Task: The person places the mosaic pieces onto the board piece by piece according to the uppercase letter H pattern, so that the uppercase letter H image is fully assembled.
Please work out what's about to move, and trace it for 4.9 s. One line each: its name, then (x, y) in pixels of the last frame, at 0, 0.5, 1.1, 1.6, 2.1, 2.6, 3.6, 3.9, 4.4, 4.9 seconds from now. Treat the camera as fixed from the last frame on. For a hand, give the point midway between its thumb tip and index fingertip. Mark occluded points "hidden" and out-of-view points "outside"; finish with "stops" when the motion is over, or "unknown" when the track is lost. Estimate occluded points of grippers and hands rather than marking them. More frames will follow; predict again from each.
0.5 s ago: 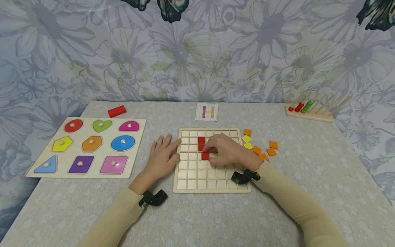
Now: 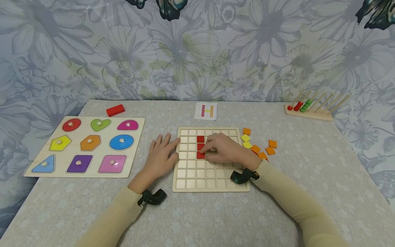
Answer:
red square mosaic tile: hidden hidden (252, 156) (252, 154) (252, 155) (252, 154) (254, 152) (253, 150) (239, 145) (213, 150)
right hand: (198, 155) (199, 154) (237, 146) (247, 154) (248, 155) (248, 156) (248, 153) (248, 151) (233, 147) (207, 151)

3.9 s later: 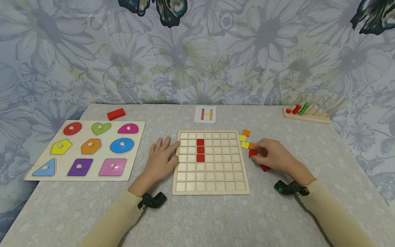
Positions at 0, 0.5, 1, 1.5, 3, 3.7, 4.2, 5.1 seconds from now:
red square mosaic tile: (252, 153) (238, 148) (212, 152) (201, 155) (200, 160) (200, 163) stops
right hand: (247, 154) (233, 150) (206, 154) (196, 156) (194, 163) (194, 165) stops

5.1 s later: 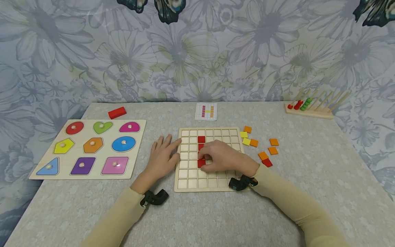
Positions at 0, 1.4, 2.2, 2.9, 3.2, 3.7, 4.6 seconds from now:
red square mosaic tile: (267, 163) hidden (266, 163) (268, 162) (268, 162) (266, 159) (231, 159)
right hand: (196, 164) (225, 155) (263, 163) (265, 164) (264, 164) (261, 161) (227, 162)

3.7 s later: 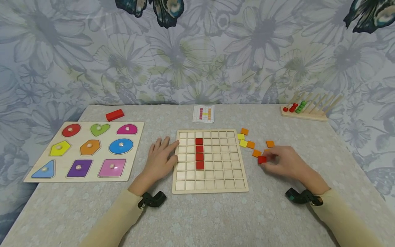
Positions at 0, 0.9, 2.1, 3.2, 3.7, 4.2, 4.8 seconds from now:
red square mosaic tile: (262, 160) (229, 160) (206, 167) (202, 172) (201, 172) stops
right hand: (258, 162) (224, 163) (202, 169) (198, 172) (197, 173) stops

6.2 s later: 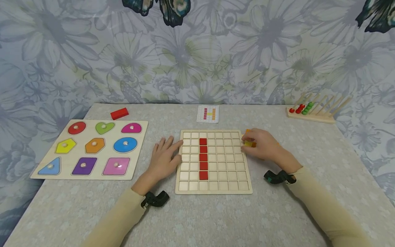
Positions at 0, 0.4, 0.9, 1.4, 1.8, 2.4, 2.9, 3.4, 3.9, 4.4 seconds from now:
yellow square mosaic tile: (248, 143) (248, 144) (249, 144) (249, 144) (248, 145) (249, 145) (249, 143) (237, 141) (223, 144) (219, 148)
right hand: (237, 145) (242, 146) (244, 146) (245, 146) (245, 146) (245, 146) (245, 145) (233, 143) (219, 146) (215, 150)

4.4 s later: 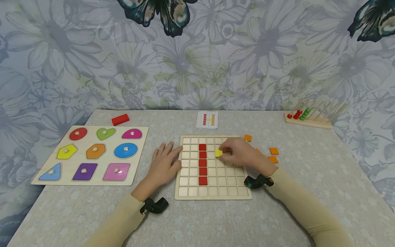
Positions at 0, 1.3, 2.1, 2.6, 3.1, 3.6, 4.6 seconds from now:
yellow square mosaic tile: (218, 153) (212, 161) stops
right hand: (215, 155) (209, 163) (208, 164) (208, 163) (218, 156) (235, 147) (238, 143)

